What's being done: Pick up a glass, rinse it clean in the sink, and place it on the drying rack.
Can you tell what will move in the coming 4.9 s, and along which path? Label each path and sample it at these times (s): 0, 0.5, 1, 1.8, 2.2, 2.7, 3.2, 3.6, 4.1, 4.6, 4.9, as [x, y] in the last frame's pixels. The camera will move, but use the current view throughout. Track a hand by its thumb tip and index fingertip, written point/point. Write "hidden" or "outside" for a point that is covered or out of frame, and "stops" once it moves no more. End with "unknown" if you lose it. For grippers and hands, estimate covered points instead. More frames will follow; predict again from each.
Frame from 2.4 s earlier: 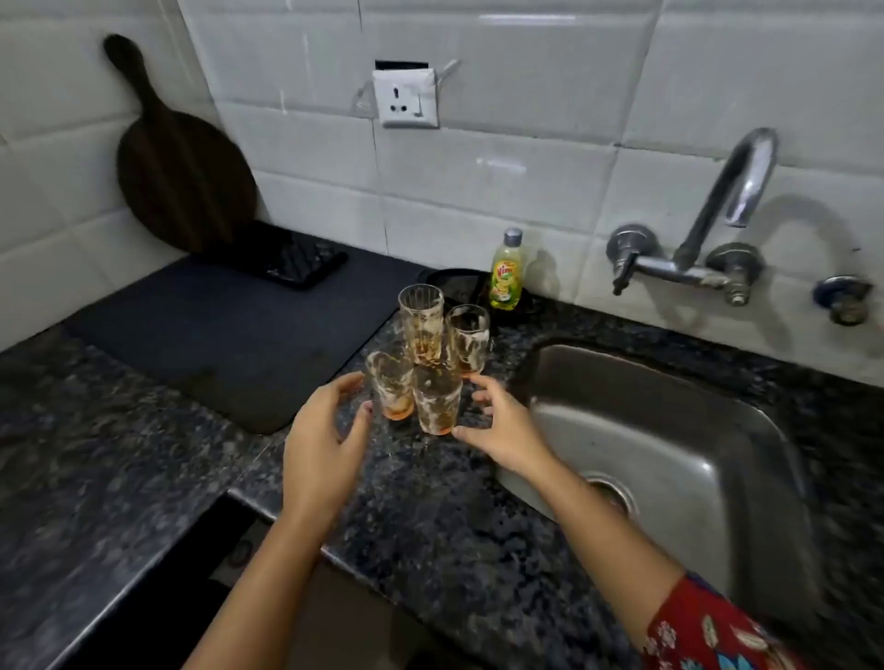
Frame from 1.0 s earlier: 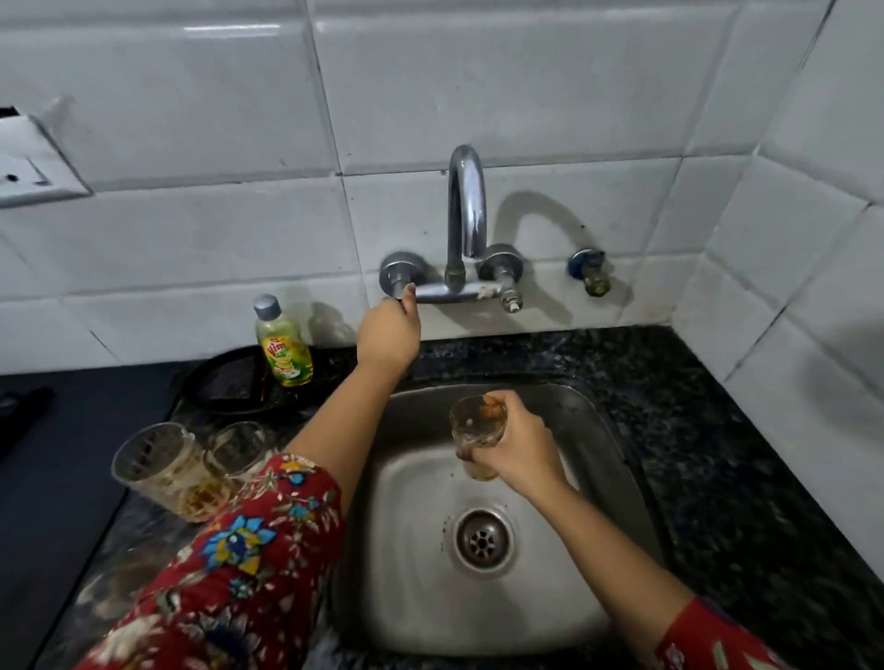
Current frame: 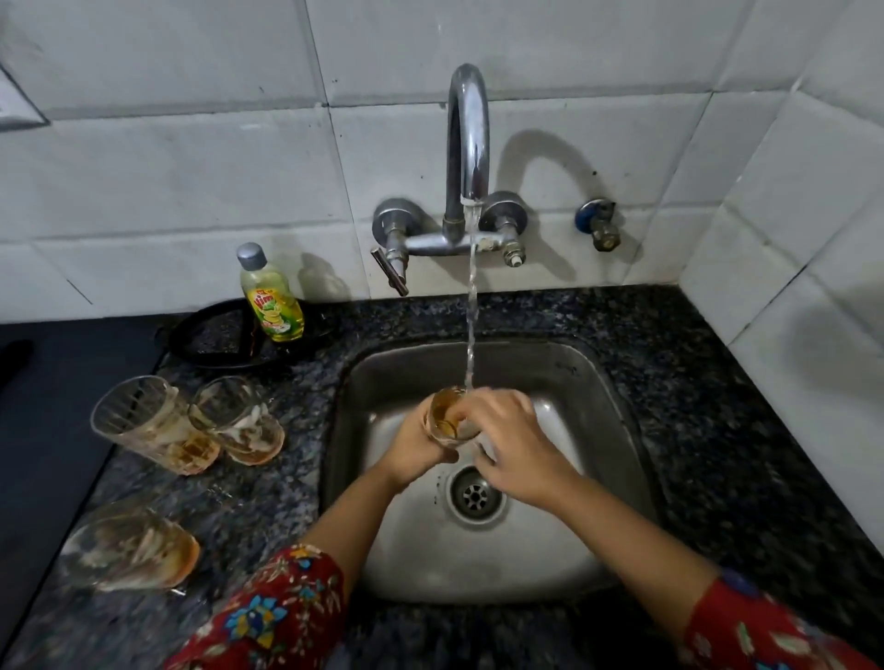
small clear drinking glass: [450, 417] [452, 432] [462, 428] [459, 435] [442, 460] [461, 442] [463, 425] [460, 422] [415, 455] [473, 413] [468, 396]
left hand: [451, 458]/[461, 407] [459, 468]/[466, 415] [472, 459]/[469, 424] [456, 484]/[475, 423] [420, 473]/[428, 436] [456, 487]/[482, 433] [472, 451]/[475, 413] [478, 453]/[474, 420] [384, 445]/[398, 415] [474, 458]/[488, 427] [486, 429]/[484, 400]
right hand: [471, 450]/[447, 410] [461, 444]/[461, 446] [473, 451]/[468, 450] [463, 450]/[453, 448] [450, 491]/[420, 470] [480, 466]/[470, 466] [475, 443]/[469, 438] [472, 448]/[461, 454] [451, 468]/[429, 462] [495, 419]/[488, 420] [467, 404]/[465, 411]

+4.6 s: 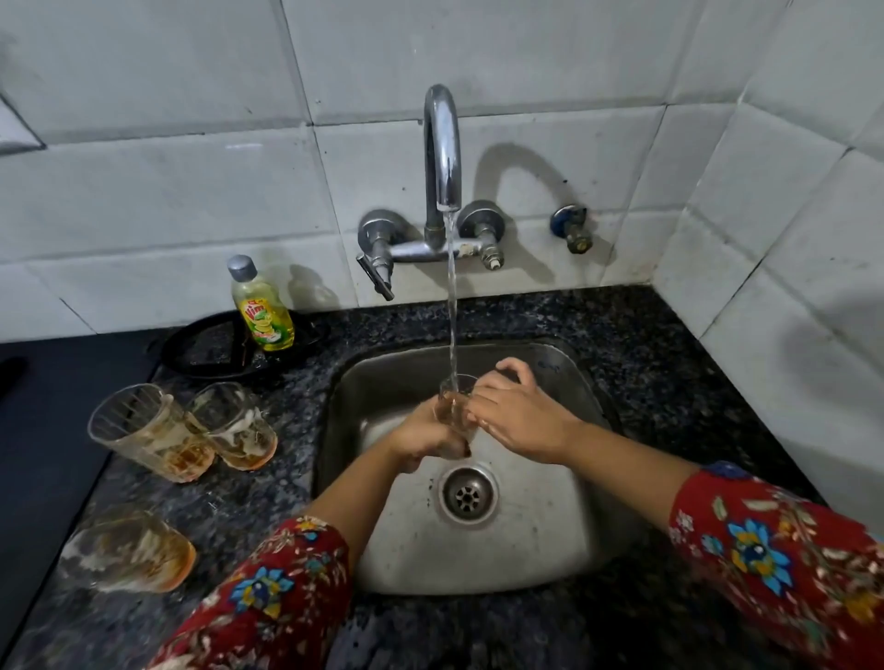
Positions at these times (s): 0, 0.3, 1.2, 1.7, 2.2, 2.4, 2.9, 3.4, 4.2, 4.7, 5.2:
small clear drinking glass: [459, 409] [453, 392] [446, 419] [450, 391] [435, 469] [420, 476] [436, 400] [441, 380] [432, 375] [458, 393] [456, 410]
left hand: [461, 452]/[474, 423] [472, 424]/[469, 396] [469, 440]/[476, 417] [474, 421]/[463, 386] [473, 467]/[456, 413] [451, 436]/[441, 446] [418, 366]/[457, 381] [474, 363]/[458, 381] [424, 335]/[452, 360] [479, 376]/[478, 372] [470, 417]/[473, 374]
right hand: [480, 413]/[473, 415] [452, 399]/[450, 406] [449, 399]/[456, 414] [434, 392]/[445, 403] [447, 379]/[441, 418] [439, 419]/[426, 424] [457, 405]/[441, 374] [459, 425]/[471, 379] [433, 417]/[444, 371] [437, 432]/[440, 398] [442, 452]/[434, 420]

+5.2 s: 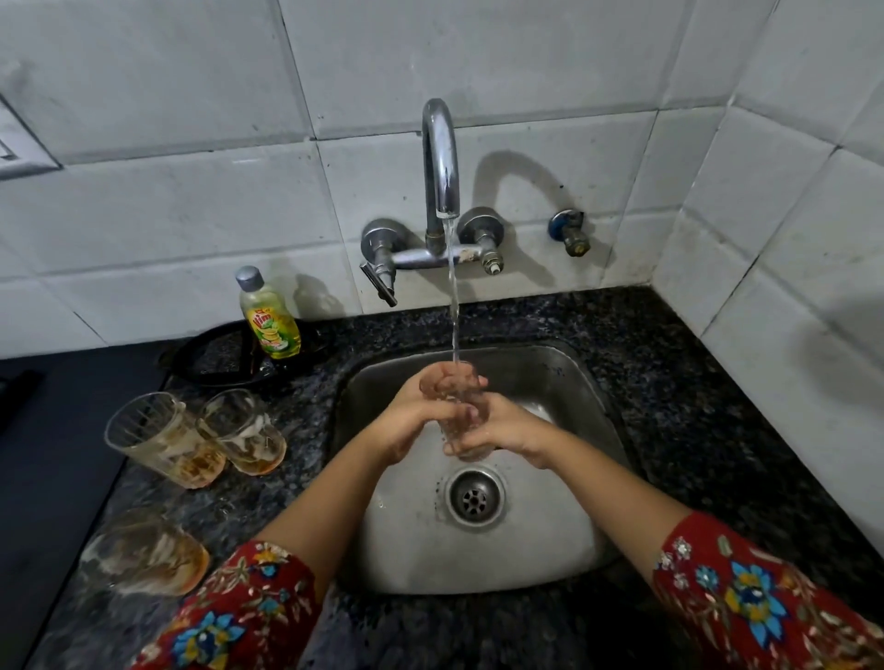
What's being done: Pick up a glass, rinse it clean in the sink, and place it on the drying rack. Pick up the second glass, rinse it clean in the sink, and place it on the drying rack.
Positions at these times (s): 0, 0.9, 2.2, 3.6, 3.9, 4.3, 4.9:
small clear drinking glass: [460, 412] [473, 416] [482, 388] outside outside outside outside
left hand: [473, 418]/[476, 376] [408, 362]/[429, 366] [410, 401]/[402, 375] outside outside outside outside
right hand: [447, 453]/[438, 423] [469, 448]/[481, 396] [484, 384]/[490, 369] outside outside outside outside

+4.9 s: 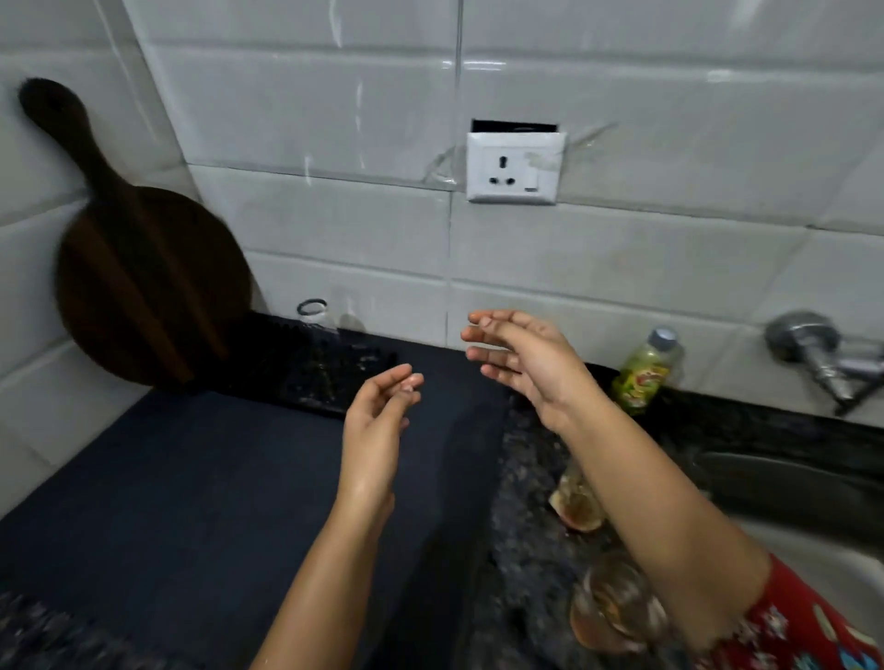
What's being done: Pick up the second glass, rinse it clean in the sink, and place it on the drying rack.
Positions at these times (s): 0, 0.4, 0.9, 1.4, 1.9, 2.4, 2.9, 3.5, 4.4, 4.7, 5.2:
small clear drinking glass: [615, 604] [615, 604] [612, 609] [851, 601] outside outside outside [848, 563] [857, 602] [840, 592] [853, 600]
metal tap lever handle: [856, 395] [856, 395] [856, 395] [856, 395] [864, 390] [826, 371] [825, 387] stops
left hand: [409, 387]/[414, 363] [582, 566]/[572, 532] [676, 617]/[606, 569] outside/[856, 561] outside [876, 368]/[825, 413] outside outside outside [881, 646]/[860, 581] outside/[876, 607]
right hand: [479, 319]/[470, 318] [678, 519]/[663, 519] [765, 665]/[764, 663] [844, 664]/[880, 588] outside outside outside [874, 583]/[835, 559] outside outside outside/[864, 631]

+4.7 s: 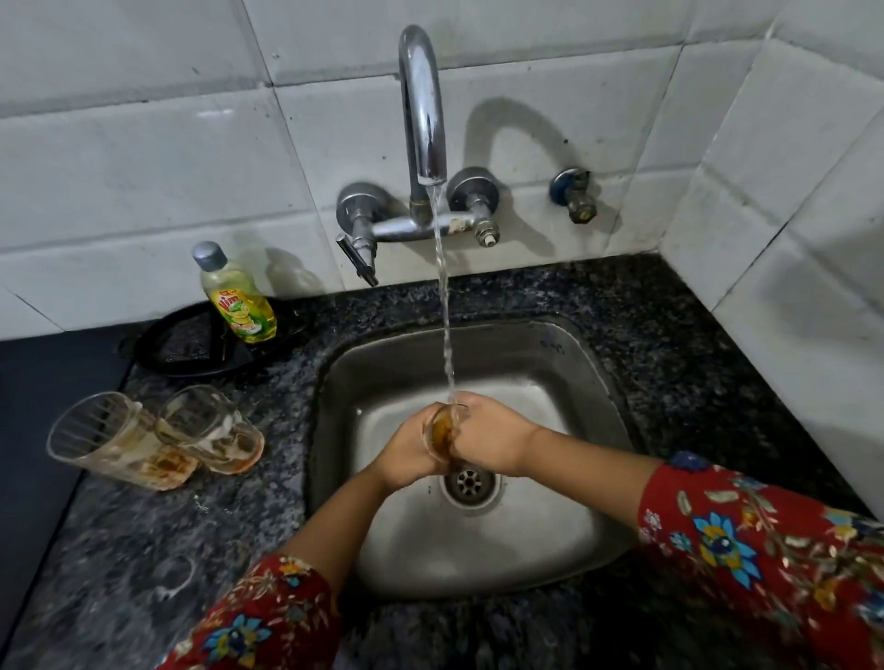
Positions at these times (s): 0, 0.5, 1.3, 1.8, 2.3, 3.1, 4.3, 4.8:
small clear drinking glass: [443, 434] [443, 439] [444, 425] [455, 413] [447, 413] [421, 451] [447, 415] [450, 387]
left hand: [459, 468]/[456, 418] [442, 487]/[450, 439] [451, 460]/[463, 408] [461, 439]/[460, 406] [462, 449]/[462, 403] [395, 474]/[400, 431] [468, 436]/[470, 407] [469, 406]/[464, 390]
right hand: [468, 438]/[467, 442] [464, 461]/[441, 463] [459, 434]/[443, 413] [459, 438]/[444, 438] [461, 434]/[446, 437] [441, 462]/[416, 449] [440, 396]/[444, 403] [435, 376]/[444, 385]

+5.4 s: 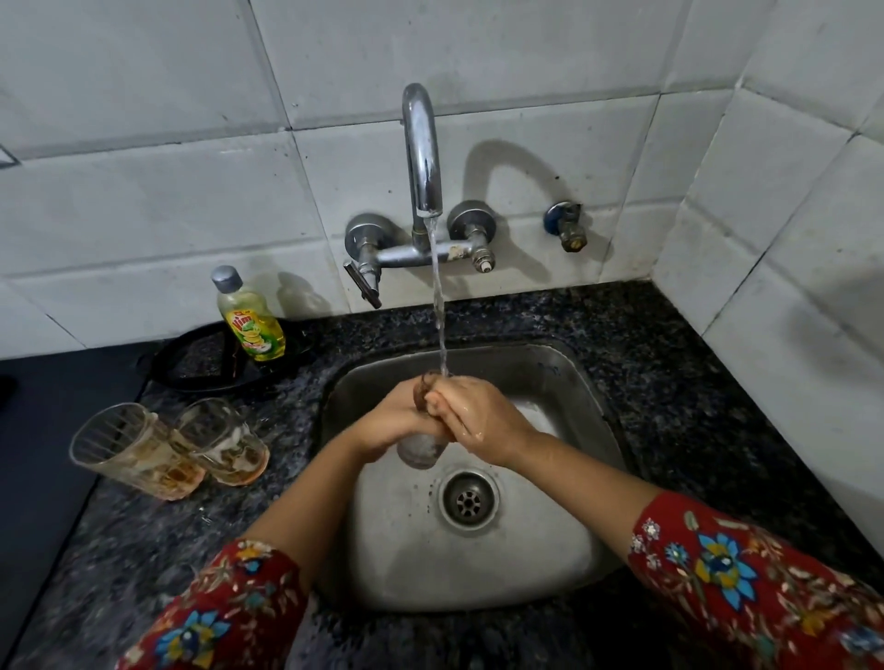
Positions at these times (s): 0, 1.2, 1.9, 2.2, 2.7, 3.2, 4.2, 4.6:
small clear drinking glass: [423, 428] [426, 420] [433, 398] [424, 387] [448, 401] [453, 411] [440, 396] [455, 404]
left hand: [454, 438]/[463, 404] [406, 389]/[448, 406] [431, 355]/[460, 379] [445, 361]/[448, 372] [463, 370]/[468, 376] [471, 400]/[472, 370] [434, 354]/[458, 372] [478, 405]/[473, 384]
right hand: [430, 395]/[432, 404] [442, 418]/[430, 394] [447, 453]/[457, 384] [436, 417]/[444, 402] [445, 446]/[440, 436] [445, 456]/[444, 444] [451, 433]/[456, 376] [440, 459]/[446, 415]

